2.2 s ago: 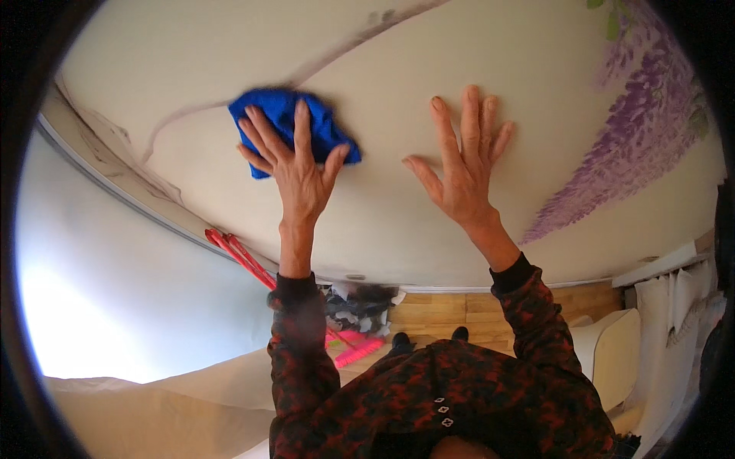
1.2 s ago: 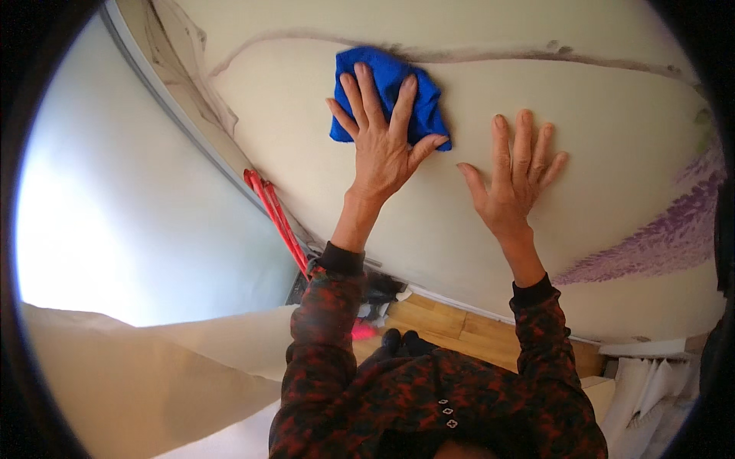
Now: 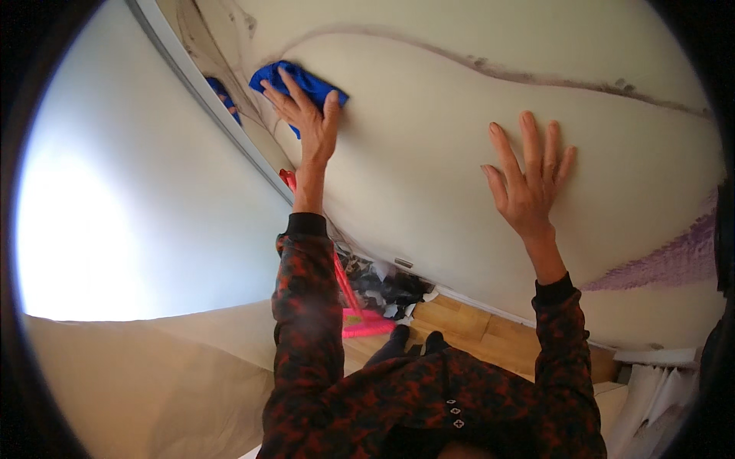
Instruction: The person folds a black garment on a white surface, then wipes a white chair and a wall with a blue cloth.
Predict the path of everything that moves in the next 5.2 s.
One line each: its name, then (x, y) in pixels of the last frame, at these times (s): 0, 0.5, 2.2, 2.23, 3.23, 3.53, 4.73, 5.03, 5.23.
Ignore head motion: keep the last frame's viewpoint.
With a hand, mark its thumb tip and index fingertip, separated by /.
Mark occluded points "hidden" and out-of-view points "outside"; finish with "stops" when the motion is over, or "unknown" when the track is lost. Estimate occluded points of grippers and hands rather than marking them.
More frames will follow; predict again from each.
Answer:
blue cloth: (297, 92) (362, 122) (677, 185) (676, 195) (640, 247) (677, 211) (656, 277) (674, 252) (702, 276)
left hand: (343, 97)/(284, 73) (413, 146)/(367, 98) (541, 146)/(542, 82) (551, 158)/(564, 97) (585, 199)/(616, 158) unknown
right hand: (487, 163)/(491, 130) (522, 191)/(526, 156) (633, 150)/(672, 154) (642, 164)/(678, 170) (618, 222)/(648, 230) (648, 198)/(670, 182) (646, 264)/(659, 262) (655, 247)/(670, 230) (692, 267)/(705, 259)

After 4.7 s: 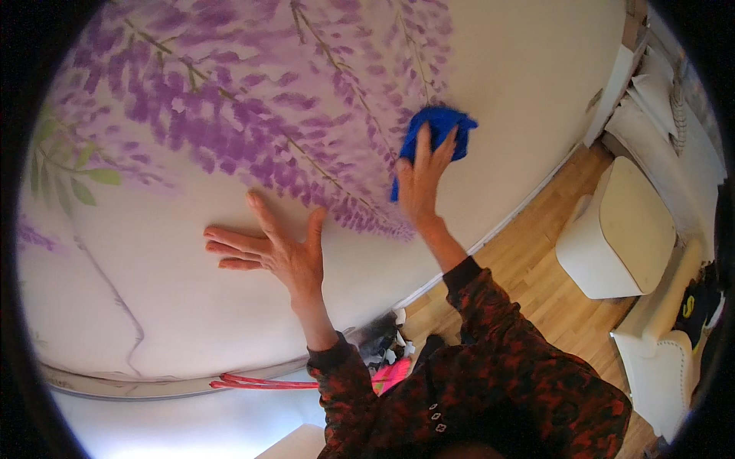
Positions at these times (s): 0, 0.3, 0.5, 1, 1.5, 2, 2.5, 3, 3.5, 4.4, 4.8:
blue cloth: (435, 138) (378, 115) (457, 41) (419, 53) (493, 87) (521, 27) (506, 58) (555, 52) (557, 11) (580, 20) (564, 28)
left hand: (325, 209)/(249, 194) (345, 190)/(292, 165) (362, 185)/(327, 147) (396, 149)/(372, 102) (426, 112)/(390, 64) (465, 92)/(451, 43) (486, 77)/(469, 30) (499, 83)/(502, 41) (526, 74)/(530, 44) (545, 45)/(548, 12) (545, 46)/(542, 9)
right hand: (398, 159)/(420, 122) (340, 172)/(333, 125) (419, 74)/(434, 23) (386, 106)/(380, 58) (458, 104)/(473, 74) (492, 45)/(494, 15) (478, 81)/(483, 50) (530, 55)/(548, 40) (537, 18)/outside (563, 21)/(566, 8) (549, 38)/(550, 19)

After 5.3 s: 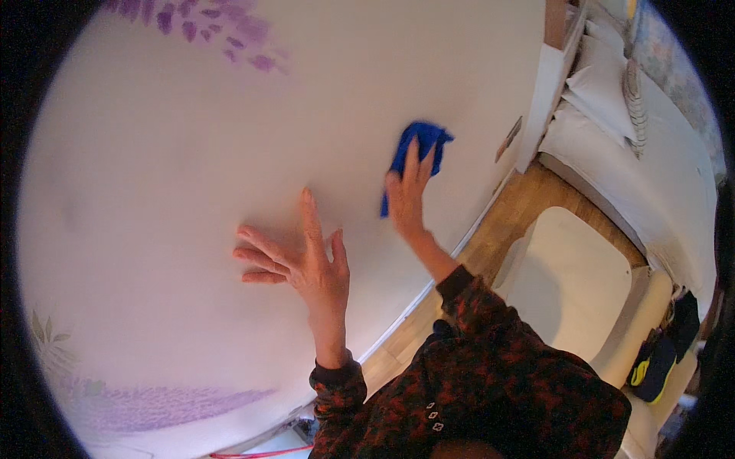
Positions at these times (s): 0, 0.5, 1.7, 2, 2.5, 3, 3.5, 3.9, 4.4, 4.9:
blue cloth: (419, 151) (431, 92) (454, 33) (481, 43) (492, 15) (472, 63) (513, 30) outside (502, 34) (492, 131)
left hand: (331, 234)/(307, 199) (344, 237)/(334, 201) (395, 163)/(399, 132) (416, 148)/(429, 109) (429, 123)/(442, 80) (456, 108)/(467, 67) (489, 79)/(496, 46) (503, 57)/(508, 29) (509, 81)/(511, 49) (495, 162)/(497, 123)
right hand: (384, 170)/(411, 137) (400, 108)/(422, 71) (422, 64)/(426, 29) (456, 59)/(469, 33) (469, 25)/(482, 3) (445, 85)/(455, 56) (497, 38)/(505, 20) (503, 2)/outside (484, 49)/(495, 28) (496, 126)/(496, 117)

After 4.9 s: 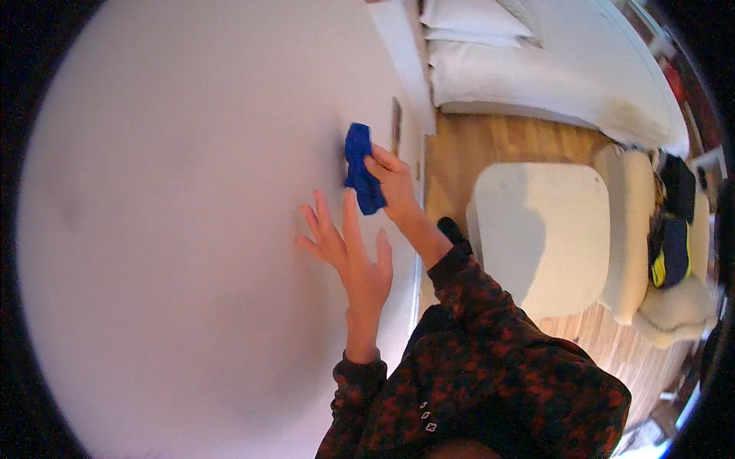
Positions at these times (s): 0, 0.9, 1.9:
blue cloth: (363, 168) (521, 236) (519, 224)
left hand: (379, 235)/(349, 194) (496, 266)/(495, 235) (502, 227)/(497, 203)
right hand: (363, 161)/(358, 147) (509, 238)/(512, 219) (504, 231)/(506, 213)

